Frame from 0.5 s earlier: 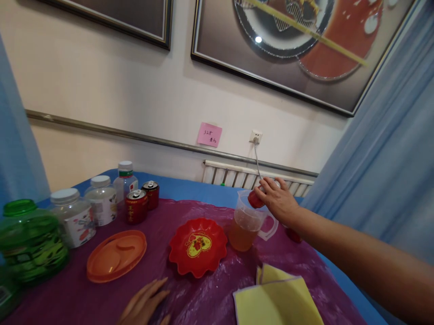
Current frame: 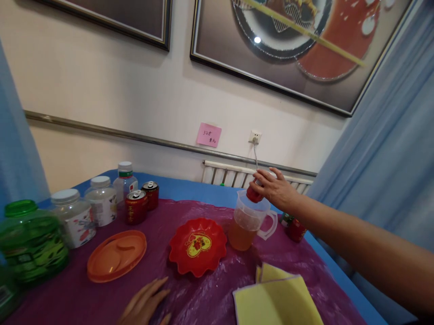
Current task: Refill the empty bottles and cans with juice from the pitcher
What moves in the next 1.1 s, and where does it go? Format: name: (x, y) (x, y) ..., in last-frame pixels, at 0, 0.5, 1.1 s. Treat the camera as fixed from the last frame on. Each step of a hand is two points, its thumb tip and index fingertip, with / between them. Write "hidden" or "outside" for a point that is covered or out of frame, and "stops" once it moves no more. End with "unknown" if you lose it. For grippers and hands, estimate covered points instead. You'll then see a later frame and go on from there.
red drink can: (257, 190) (268, 183) (225, 284)
right hand: (262, 189)/(252, 186) (264, 192)/(270, 180) (221, 294)/(220, 266)

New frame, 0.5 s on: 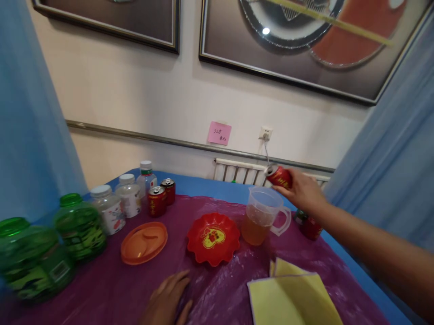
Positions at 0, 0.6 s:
red drink can: (279, 178) (239, 271)
left hand: (186, 302)/(191, 283) (147, 262)/(153, 258)
right hand: (275, 186)/(282, 175) (236, 279)/(234, 255)

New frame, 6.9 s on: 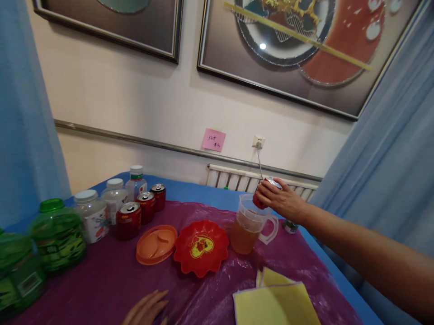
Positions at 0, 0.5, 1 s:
right hand: (269, 196)/(256, 196) (271, 198)/(261, 195) (265, 201)/(274, 187)

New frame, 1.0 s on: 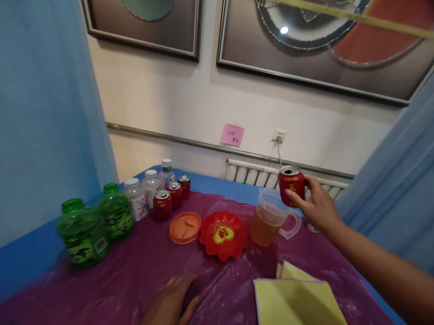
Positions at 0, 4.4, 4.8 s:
red drink can: (292, 186) (150, 218) (150, 218)
green and white can: (313, 227) (278, 187) (284, 186)
right hand: (285, 192)/(295, 179) (282, 189)/(271, 188) (288, 188)/(280, 180)

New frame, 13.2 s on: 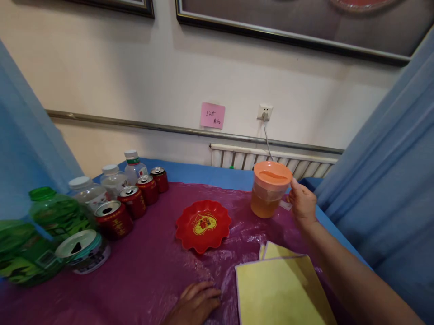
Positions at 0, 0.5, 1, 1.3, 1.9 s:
orange pitcher lid: (273, 173) (256, 192) (259, 194) stops
clear plastic pitcher: (269, 193) (247, 215) (251, 215) stops
right hand: (294, 179)/(296, 196) (280, 195)/(282, 211) (300, 211)/(296, 213) (267, 243)/(263, 232) (278, 237)/(231, 234)

